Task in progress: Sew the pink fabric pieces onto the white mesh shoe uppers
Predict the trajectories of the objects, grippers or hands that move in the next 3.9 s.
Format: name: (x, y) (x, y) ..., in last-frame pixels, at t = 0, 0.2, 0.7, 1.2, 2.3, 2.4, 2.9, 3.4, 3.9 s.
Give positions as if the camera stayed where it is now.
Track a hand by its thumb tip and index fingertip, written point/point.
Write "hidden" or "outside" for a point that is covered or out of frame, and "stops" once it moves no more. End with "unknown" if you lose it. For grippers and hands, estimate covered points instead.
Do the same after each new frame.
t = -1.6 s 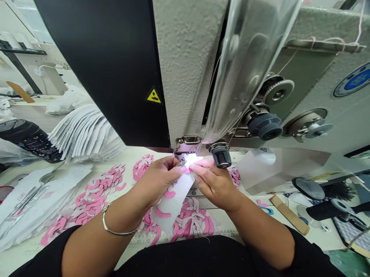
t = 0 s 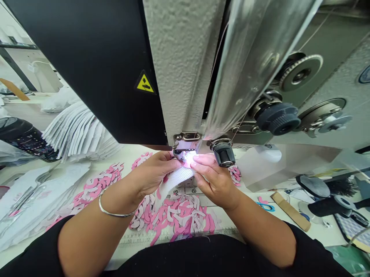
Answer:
white mesh shoe upper: (176, 178) (176, 179) (178, 178) (178, 177) (188, 166) (188, 167) (190, 168) (190, 168) (193, 168)
left hand: (188, 164)/(185, 166) (188, 164)/(185, 164) (187, 164)/(185, 163) (186, 164)/(185, 162) (182, 174)/(189, 167) (182, 174)/(189, 167) (182, 173)/(188, 166) stops

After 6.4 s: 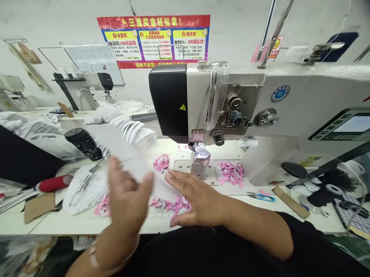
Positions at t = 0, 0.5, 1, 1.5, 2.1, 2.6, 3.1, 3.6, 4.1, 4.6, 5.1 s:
white mesh shoe upper: (132, 160) (204, 180) (214, 167) (212, 164) (211, 163) (208, 158) (208, 158) (206, 157) (203, 157) stops
curved pink fabric piece: hidden hidden hidden hidden hidden (189, 183) (192, 178) (191, 158) stops
right hand: (176, 216)/(170, 177) (223, 165)/(221, 161) (223, 146)/(227, 149) (234, 159)/(233, 163) (238, 169)/(238, 169) (189, 190)/(192, 189) (194, 181)/(195, 183) (201, 165)/(198, 161) (200, 165)/(198, 162) (200, 165)/(196, 164) (201, 165)/(196, 164)

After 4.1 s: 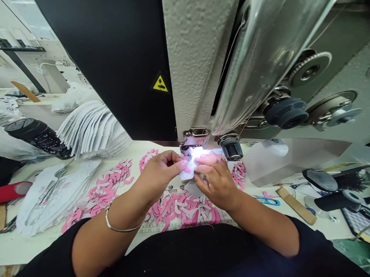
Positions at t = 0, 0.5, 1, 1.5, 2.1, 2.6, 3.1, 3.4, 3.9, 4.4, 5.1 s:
curved pink fabric piece: (186, 166) (188, 167) (186, 166) (186, 167) (186, 166) (190, 170) (191, 169) (192, 164) (193, 163) (192, 163) (192, 161)
left hand: (188, 162)/(181, 165) (189, 162)/(182, 163) (188, 163)/(184, 164) (188, 162)/(184, 164) (188, 162)/(183, 163) (190, 165)/(183, 168) (194, 163)/(186, 166) (194, 158)/(191, 160) (195, 158)/(191, 159) (195, 160)/(191, 162) (195, 159)/(191, 163)
right hand: (197, 173)/(194, 171) (197, 172)/(191, 173) (198, 172)/(190, 172) (198, 171)/(199, 168) (197, 173)/(190, 172) (199, 176)/(192, 177) (200, 175)/(192, 176) (202, 168)/(194, 171) stops

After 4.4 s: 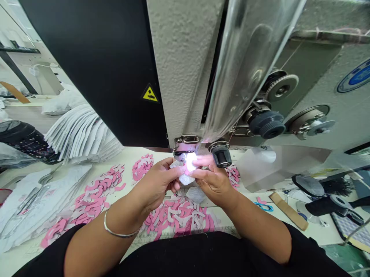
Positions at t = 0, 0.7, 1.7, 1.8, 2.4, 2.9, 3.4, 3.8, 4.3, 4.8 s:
white mesh shoe upper: (191, 174) (191, 173) (199, 174) (199, 174) (199, 184) (203, 168) (208, 168) stops
curved pink fabric piece: hidden hidden hidden hidden hidden hidden hidden hidden (183, 206) (177, 171)
left hand: (189, 165)/(185, 167) (188, 165)/(184, 169) (183, 155)/(177, 167) (182, 155)/(177, 166) (177, 188)/(173, 192) (180, 160)/(175, 163) (171, 186)/(168, 188) (184, 196)/(182, 196) (179, 204)/(181, 199) (174, 170)/(172, 172)
right hand: (196, 174)/(188, 176) (196, 172)/(188, 171) (194, 177)/(186, 168) (195, 177)/(187, 167) (197, 174)/(190, 168) (211, 194)/(202, 191) (186, 202)/(186, 201) (186, 201)/(187, 199) (185, 213)/(186, 217) (199, 194)/(198, 186)

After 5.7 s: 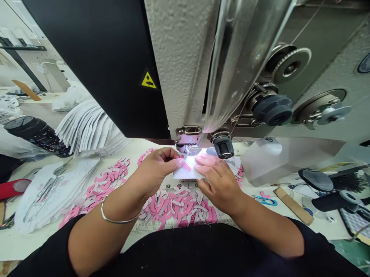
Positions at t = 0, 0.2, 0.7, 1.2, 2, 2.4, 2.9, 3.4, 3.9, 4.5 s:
white mesh shoe upper: (202, 165) (202, 165) (200, 164) (200, 165) (199, 163) (198, 163) (198, 162) (196, 162) (196, 160) (198, 157)
curved pink fabric piece: (186, 166) (186, 166) (186, 166) (185, 165) (189, 161) (189, 161) (189, 161) (189, 160) (190, 159) hidden
left hand: (185, 160)/(179, 161) (186, 161)/(178, 162) (186, 161)/(178, 162) (184, 161)/(179, 163) (191, 156)/(186, 158) (191, 157)/(186, 160) (189, 158)/(185, 154) (190, 158)/(187, 162) stops
right hand: (201, 176)/(193, 169) (202, 175)/(194, 168) (201, 175)/(188, 169) (202, 174)/(189, 170) (206, 172)/(194, 166) (207, 171)/(195, 167) (206, 168)/(194, 166) (203, 168)/(194, 165) (203, 167)/(193, 164) (211, 176)/(190, 165)

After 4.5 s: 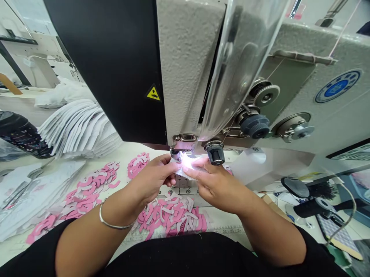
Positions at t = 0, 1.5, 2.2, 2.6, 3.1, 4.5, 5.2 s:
white mesh shoe upper: (191, 163) (187, 160) (183, 185) (186, 175) (186, 175) (192, 175) (191, 173)
curved pink fabric piece: hidden hidden (166, 201) (178, 209) (172, 203) (179, 201) (177, 199)
curved pink fabric piece: hidden hidden (162, 157) (162, 169) (162, 171) hidden hidden
left hand: (183, 164)/(180, 167) (178, 155)/(174, 161) (169, 160)/(166, 166) (168, 173)/(166, 177) (106, 184)/(104, 182) (180, 166)/(175, 168) (181, 165)/(176, 167)
right hand: (203, 183)/(183, 170) (198, 171)/(185, 166) (200, 203)/(192, 205) (198, 178)/(190, 171) (199, 182)/(192, 176) (192, 184)/(191, 177) (195, 178)/(185, 174)

